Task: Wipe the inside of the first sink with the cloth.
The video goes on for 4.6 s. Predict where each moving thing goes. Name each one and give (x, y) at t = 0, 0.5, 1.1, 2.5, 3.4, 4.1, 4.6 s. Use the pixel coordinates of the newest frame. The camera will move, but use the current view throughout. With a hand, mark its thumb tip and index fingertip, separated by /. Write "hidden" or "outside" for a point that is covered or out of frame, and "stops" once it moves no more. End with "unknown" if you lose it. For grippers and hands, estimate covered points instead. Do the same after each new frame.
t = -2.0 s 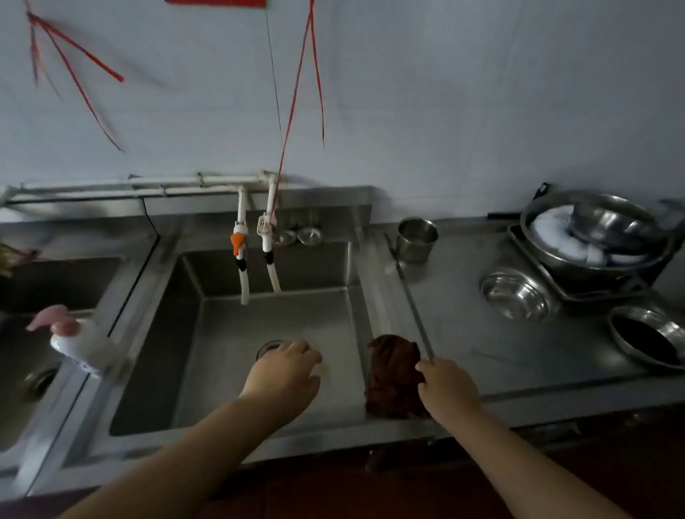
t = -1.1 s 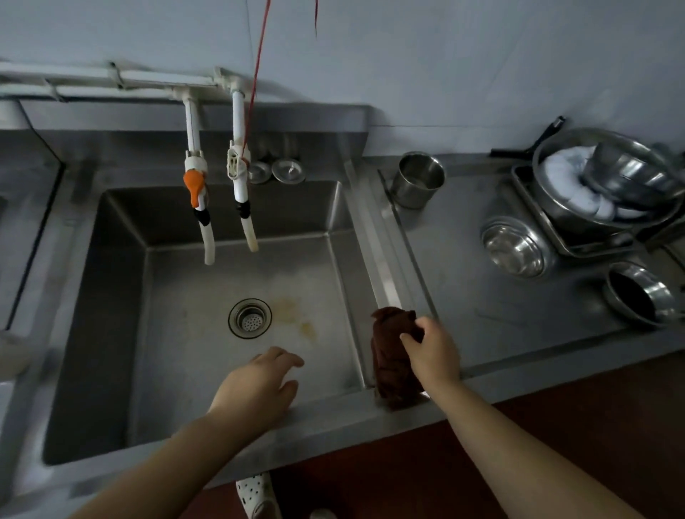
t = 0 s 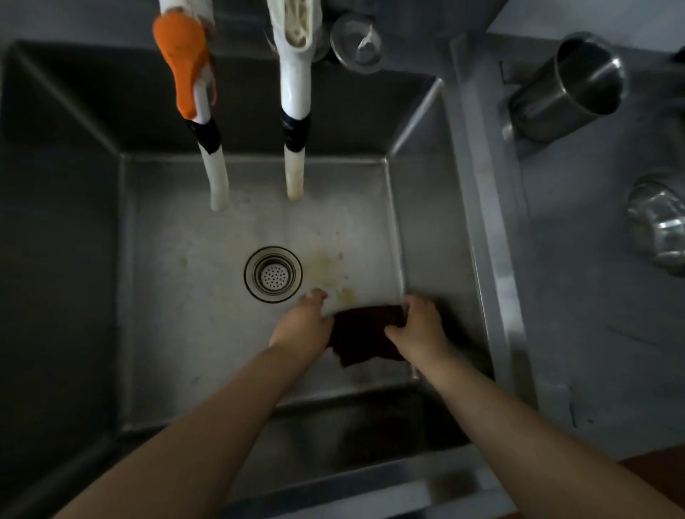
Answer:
dark brown cloth: (367, 334) (367, 315) (368, 259) (349, 317) (328, 202) (358, 327) (334, 326)
left hand: (328, 318)/(324, 294) (302, 310)/(301, 294) (314, 281)/(313, 260) (253, 299)/(257, 285) (225, 293)/(229, 281) (199, 328)/(202, 309) (210, 323)/(211, 305)
right hand: (390, 327)/(398, 309) (339, 322)/(374, 289) (344, 258)/(379, 235) (313, 327)/(341, 299) (305, 215)/(306, 179) (346, 363)/(335, 320) (302, 347)/(316, 297)

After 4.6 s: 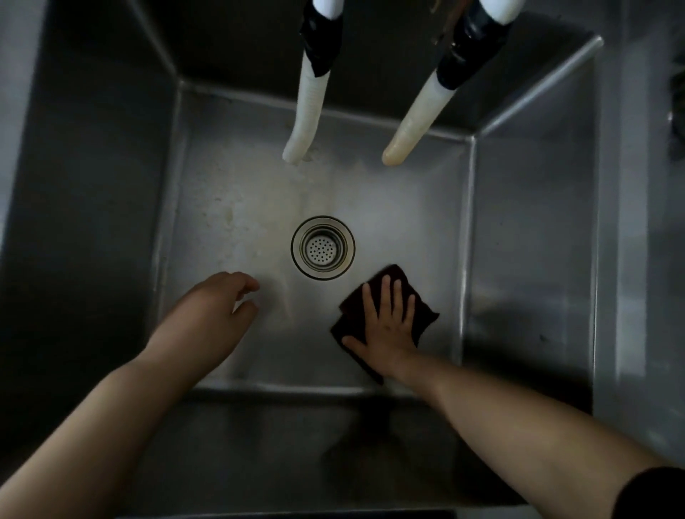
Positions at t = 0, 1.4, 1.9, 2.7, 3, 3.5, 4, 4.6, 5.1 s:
dark brown cloth: (383, 319) (365, 312) (312, 313) (270, 321) (262, 263) (337, 173) (277, 147) (251, 238) (248, 132)
left hand: (259, 295)/(260, 273) (183, 313)/(192, 294) (51, 365)/(68, 336) (90, 371)/(72, 359) (95, 370)/(101, 330) (106, 364)/(112, 301) (106, 352)/(109, 304) (94, 356)/(100, 319) (95, 351)/(103, 329)
right hand: (344, 335)/(369, 283) (342, 357)/(341, 304) (276, 338)/(284, 282) (240, 354)/(239, 295) (224, 282)/(239, 229) (304, 170)/(349, 135) (246, 160)/(250, 112) (236, 272)/(214, 224) (214, 140)/(225, 96)

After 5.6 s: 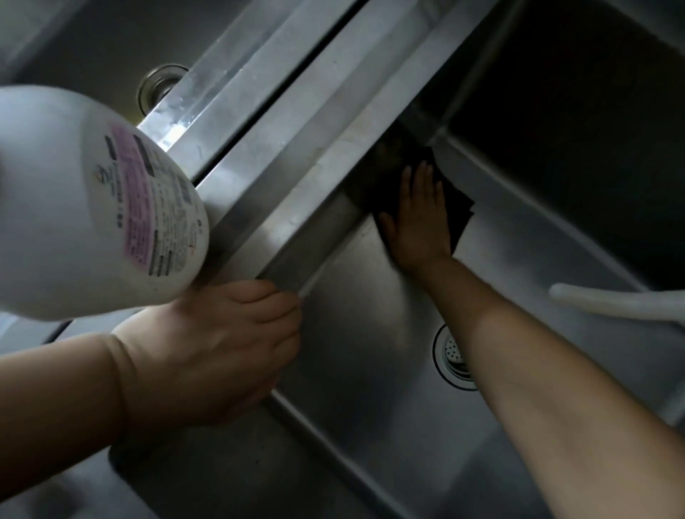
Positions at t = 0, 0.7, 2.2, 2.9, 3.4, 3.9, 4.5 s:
dark brown cloth: (423, 208) (418, 244) (342, 398) (339, 336) (430, 451) (465, 418) (266, 425)
left hand: (268, 379)/(278, 346) (283, 368)/(271, 350) (273, 359)/(253, 357) (290, 359)/(266, 346) (283, 371)/(253, 354) (282, 366)/(254, 349) (277, 370)/(248, 353)
right hand: (382, 212)/(408, 168) (382, 255)/(394, 211) (317, 435)/(306, 397) (301, 355)/(300, 311) (393, 468)/(395, 413) (420, 420)/(446, 376) (247, 421)/(252, 387)

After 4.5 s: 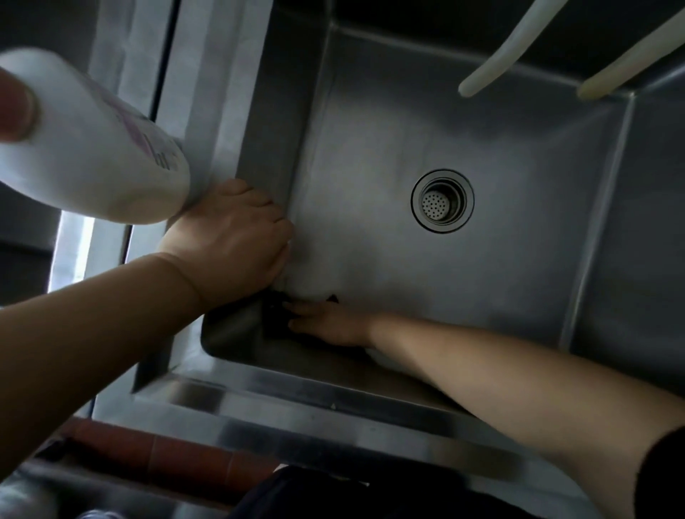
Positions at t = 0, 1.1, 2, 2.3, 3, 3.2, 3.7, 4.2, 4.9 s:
dark brown cloth: (310, 319) (358, 348) (543, 365) (520, 280) (593, 116) (584, 163) (550, 249) (467, 204) (470, 197)
left hand: (287, 241)/(261, 245) (291, 244)/(260, 256) (373, 281)/(375, 263) (418, 268)/(406, 261) (405, 263)/(418, 208) (393, 275)/(408, 221) (396, 248)/(398, 195) (393, 246)/(396, 196) (416, 236)/(435, 190)
right hand: (294, 319)/(286, 301) (344, 341)/(342, 347) (546, 361)/(519, 348) (492, 302)/(512, 254) (555, 125)/(584, 91) (548, 168)/(578, 133) (508, 249)/(541, 221) (428, 216)/(438, 209) (425, 224)/(435, 205)

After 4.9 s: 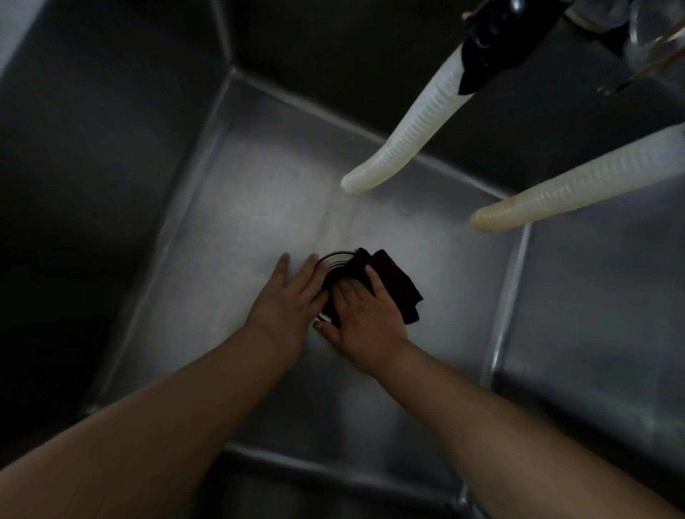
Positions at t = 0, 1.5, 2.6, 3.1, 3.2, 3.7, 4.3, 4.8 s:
dark brown cloth: (372, 290) (293, 133) (407, 233) (253, 232) (262, 238) (471, 300) (343, 328) (229, 311)
left hand: (303, 333)/(333, 279) (277, 354)/(286, 256) (240, 349)/(224, 264) (175, 356)/(170, 283) (176, 371)/(177, 293) (199, 395)/(209, 321) (164, 390)/(167, 302) (142, 369)/(150, 308)
right hand: (317, 319)/(336, 292) (265, 161)/(248, 120) (365, 225)/(391, 193) (213, 261)/(206, 213) (233, 270)/(218, 225) (432, 300)/(458, 270) (283, 335)/(328, 285) (178, 363)/(185, 305)

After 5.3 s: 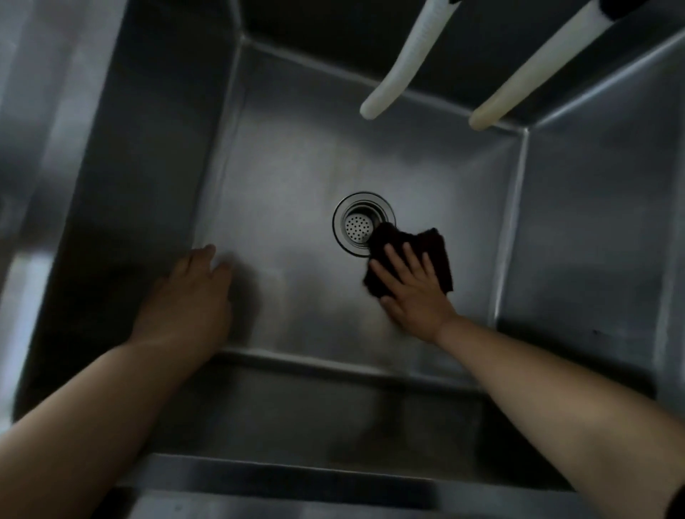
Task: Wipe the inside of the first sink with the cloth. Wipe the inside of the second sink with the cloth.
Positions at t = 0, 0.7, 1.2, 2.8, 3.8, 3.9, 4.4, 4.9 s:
dark brown cloth: (409, 264) (379, 302) (308, 316) (540, 392) (297, 471) (189, 518) hidden hidden
left hand: (229, 297)/(230, 258) (233, 292)/(239, 259) (215, 305)/(226, 280) (328, 336)/(351, 300) outside unknown
right hand: (382, 295)/(374, 258) (349, 343)/(347, 301) (318, 358)/(284, 344) (535, 398)/(526, 380) (359, 490)/(246, 403) outside/(104, 457) unknown

